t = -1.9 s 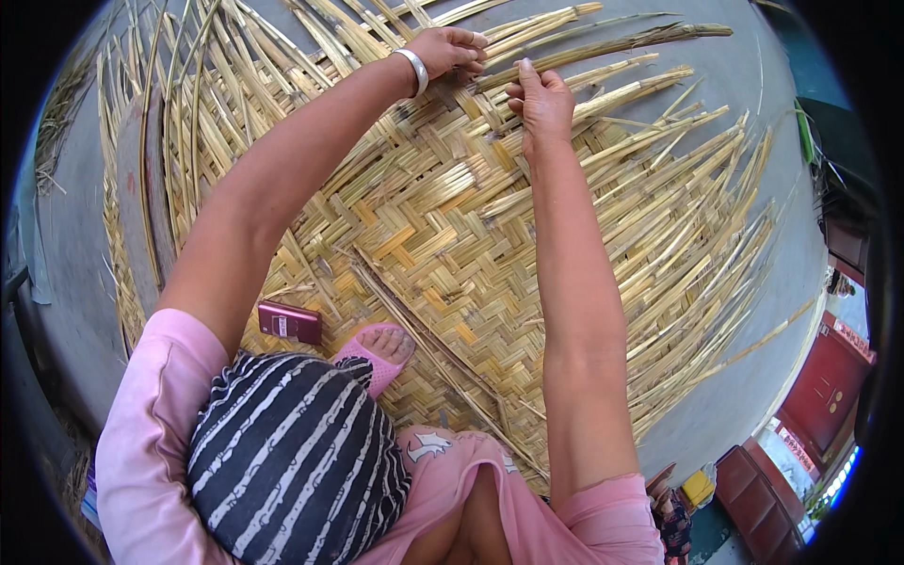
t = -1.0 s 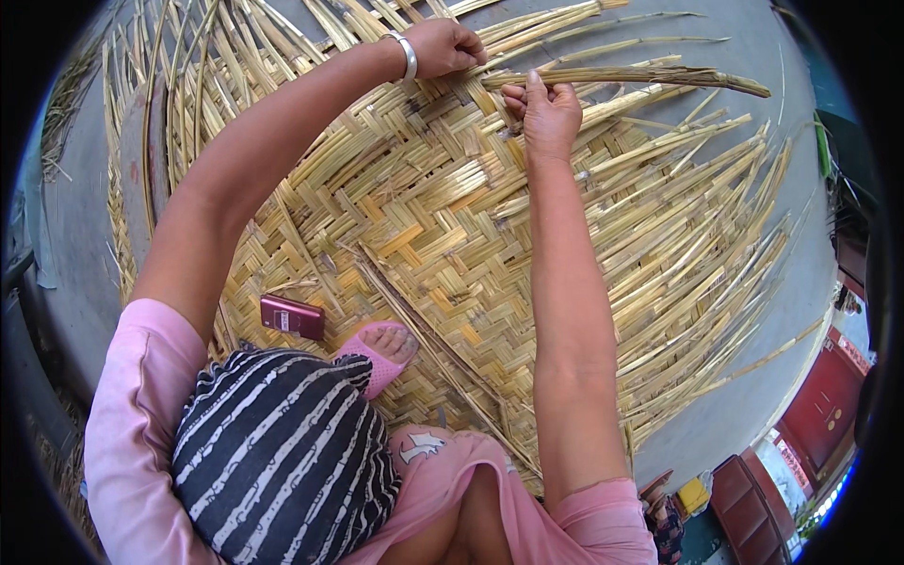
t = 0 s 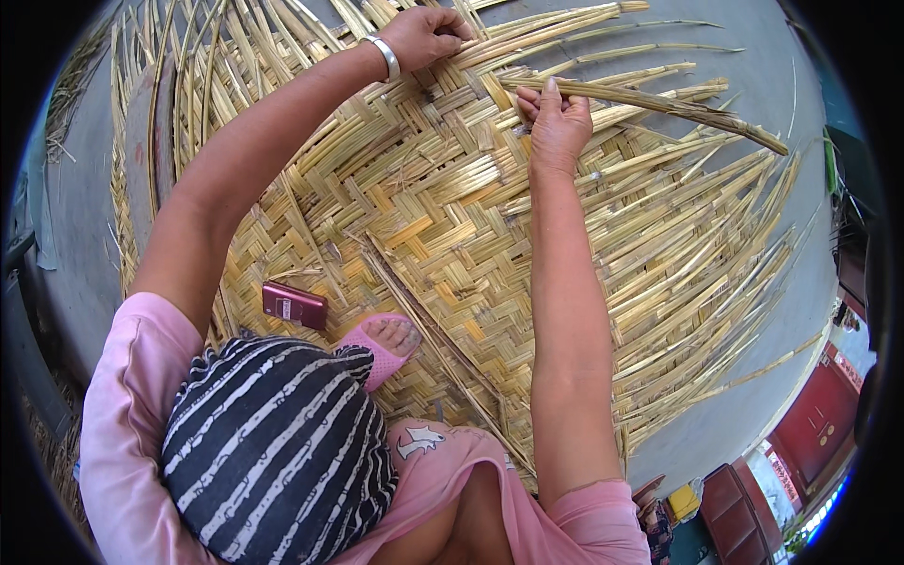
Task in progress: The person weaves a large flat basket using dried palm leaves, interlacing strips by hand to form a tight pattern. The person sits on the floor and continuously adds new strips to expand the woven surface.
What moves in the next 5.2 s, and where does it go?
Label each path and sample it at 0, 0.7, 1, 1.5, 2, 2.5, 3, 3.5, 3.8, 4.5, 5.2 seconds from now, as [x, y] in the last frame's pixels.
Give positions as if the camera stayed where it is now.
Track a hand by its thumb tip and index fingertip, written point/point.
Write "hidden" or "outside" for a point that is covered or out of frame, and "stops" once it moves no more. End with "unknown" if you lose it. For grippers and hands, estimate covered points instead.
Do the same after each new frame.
bunch of dried palm strips: [650, 102] [616, 45] [624, 51] [604, 35] [628, 48] [607, 52] [601, 43] [582, 55] [582, 55] [582, 55] hidden
left hand: [457, 40]/[465, 36] [446, 41]/[443, 33] [451, 34]/[447, 28] [451, 30]/[445, 25] [456, 28]/[445, 23] [457, 29]/[445, 25] [454, 36]/[438, 29] [480, 82]/[497, 47] [498, 46]/[484, 27] [472, 31]/[460, 22] [526, 128]/[529, 76]
right hand: [549, 78]/[545, 82] [533, 58]/[534, 68] [537, 60]/[538, 71] [529, 54]/[534, 68] [533, 59]/[536, 72] [531, 61]/[531, 71] [520, 61]/[521, 70] [524, 99]/[534, 89] [495, 132]/[518, 102] [468, 136]/[513, 102] [440, 278]/[456, 245]

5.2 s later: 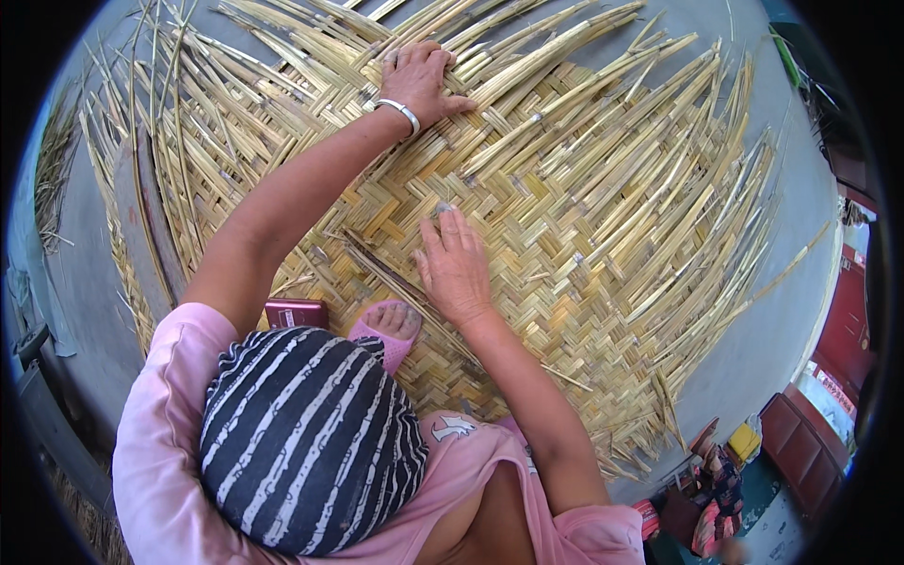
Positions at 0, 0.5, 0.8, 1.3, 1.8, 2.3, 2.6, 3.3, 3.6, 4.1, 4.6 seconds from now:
short palm strip: hidden hidden hidden hidden hidden [509, 76] [504, 79] [502, 92] [491, 150] [513, 197] [480, 173]
left hand: [466, 99]/[454, 53] [478, 82]/[472, 71] [476, 78]/[476, 71] [463, 73]/[467, 61] [461, 94]/[446, 94] [469, 94]/[444, 97] [457, 96]/[447, 92] [451, 89]/[443, 89] [451, 89]/[440, 88] [450, 94]/[435, 85] [440, 100]/[426, 88]
right hand: [423, 254]/[429, 219] [435, 268]/[435, 240] [449, 225]/[451, 204] [504, 53]/[503, 59] [500, 49]/[497, 54] [497, 83]/[488, 89] [510, 82]/[501, 86] [487, 107]/[477, 114] [469, 195]/[460, 194] [487, 266]/[481, 259] [477, 235]/[471, 232]

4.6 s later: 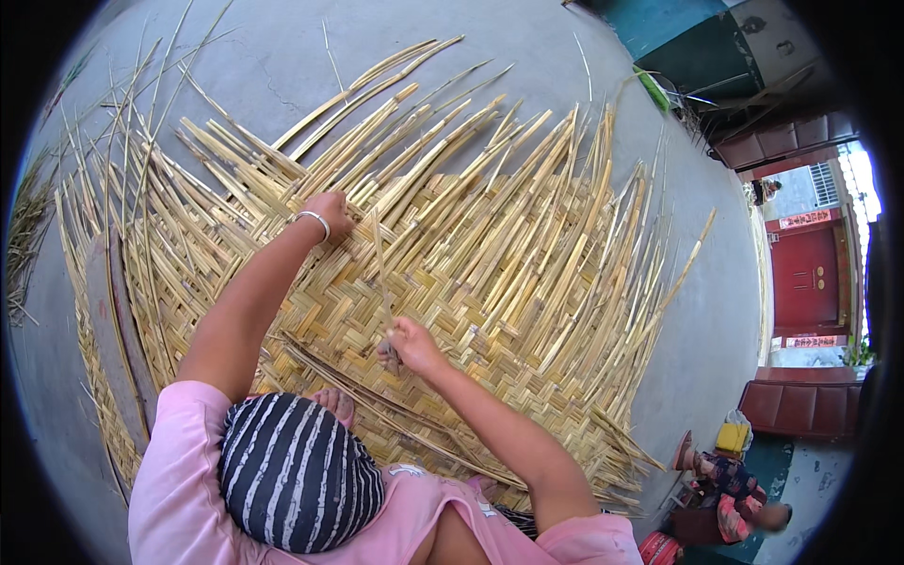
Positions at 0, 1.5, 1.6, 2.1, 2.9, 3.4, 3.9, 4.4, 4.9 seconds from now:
slender palm strip: hidden [243, 300] [248, 296] [395, 289] [459, 333] [446, 336] [450, 343] [441, 336] [430, 327]
left hand: [349, 223]/[339, 214] [237, 289]/[236, 290] [244, 284]/[245, 284] [396, 289]/[396, 286] [432, 352]/[424, 344] [441, 347]/[429, 342] [422, 367]/[414, 367] [416, 370]/[411, 367] [397, 364]/[394, 360]
right hand: [387, 324]/[383, 323] [378, 377]/[384, 353] [375, 369]/[381, 347] [396, 312]/[391, 310] [481, 319]/[469, 316] [457, 334]/[455, 335] [469, 329]/[467, 334] [426, 344]/[434, 348] [412, 338]/[413, 339]

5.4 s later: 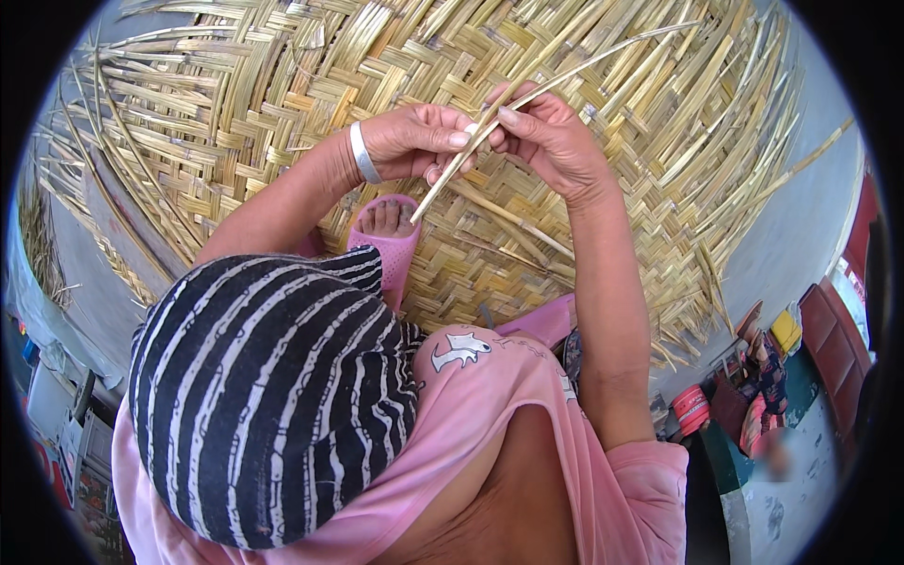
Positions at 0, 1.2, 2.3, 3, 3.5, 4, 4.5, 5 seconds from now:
slender palm strip: [530, 96] [501, 151] [587, 72] [555, 26] [541, 51] [544, 95] [523, 129] [493, 67]
left hand: [470, 136]/[477, 145] [496, 157]/[479, 142] [480, 150]/[478, 138] [456, 101]/[446, 105] [455, 133]/[454, 126] [444, 169]/[442, 162] [431, 169]/[430, 165] [425, 138]/[419, 134]
right hand: [511, 112]/[493, 100] [506, 129]/[510, 128] [492, 142]/[494, 132] [464, 80]/[466, 74] [495, 76]/[501, 75] [543, 83]/[545, 84] [565, 126]/[557, 126] [494, 224]/[489, 214]

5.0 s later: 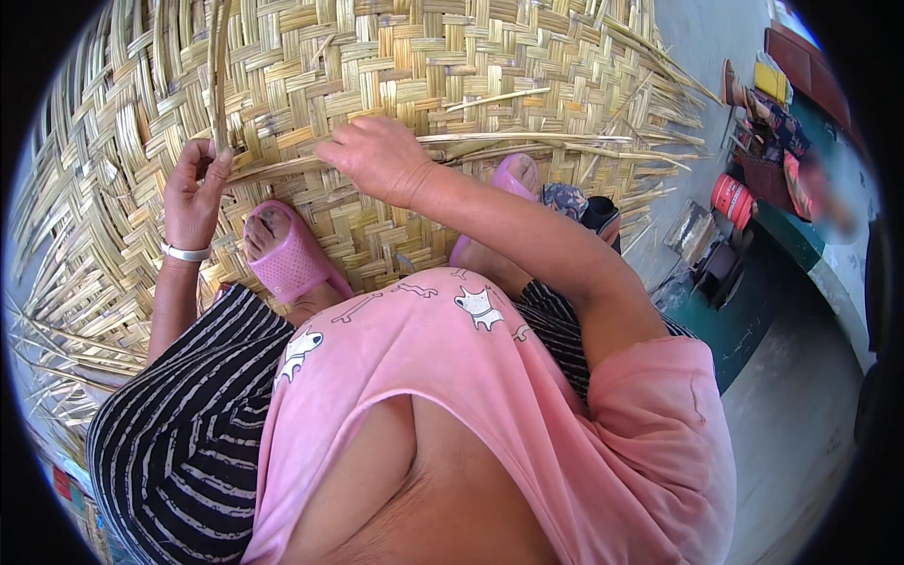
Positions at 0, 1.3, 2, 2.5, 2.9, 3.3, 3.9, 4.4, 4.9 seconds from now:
slender palm strip: [219, 56] [274, 17] [277, 48] [257, 82] [288, 32] [218, 99] stops
long wide palm strip: hidden [584, 139] [581, 149] [527, 96] [502, 33] outside [287, 1] [237, 38] [237, 34]
left hand: [224, 153]/[222, 154] [207, 150]/[203, 152] [200, 180]/[191, 180] [203, 183]/[189, 178] [286, 109]/[283, 88] [364, 59]/[372, 44] [284, 45]/[294, 53] [220, 68]/[249, 57] [229, 93]/[234, 86]
right hand: [350, 159]/[336, 156] [630, 131]/[627, 131] [638, 112]/[629, 111] [547, 79]/[549, 90] outside outside outside [229, 29]/[245, 22] [222, 58]/[227, 48]

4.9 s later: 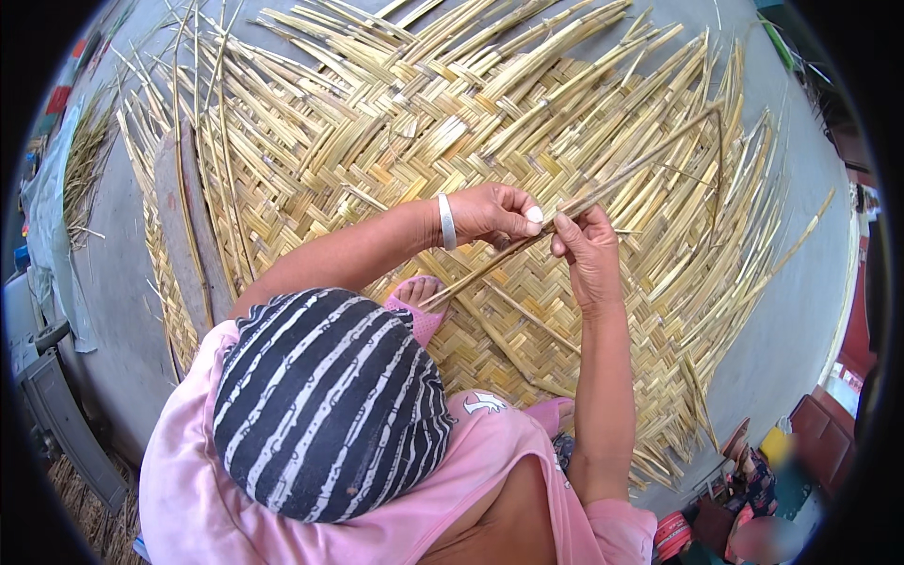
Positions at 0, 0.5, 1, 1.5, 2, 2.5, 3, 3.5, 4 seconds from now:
long wide palm strip: [572, 212] [555, 197] [534, 206] [484, 231] [469, 239] [461, 257] [435, 162] [389, 133] [527, 194]
thin palm strip tip: hidden hidden hidden hidden hidden [624, 199] [635, 197] [538, 213] outside
left hand: [536, 228]/[537, 226] [508, 229]/[499, 227] [460, 252]/[445, 250] [370, 286]/[361, 285] [338, 288]/[333, 287] [338, 288]/[335, 288] [310, 233]/[306, 236] [335, 207]/[330, 211] [459, 240]/[453, 245]
right hand: [558, 213]/[560, 209] [530, 206]/[530, 207] [547, 189]/[551, 190] [572, 193]/[578, 200] [599, 206]/[597, 204] [594, 245]/[593, 233] [630, 247]/[628, 236] [586, 249]/[582, 241] [649, 550]/[645, 557]

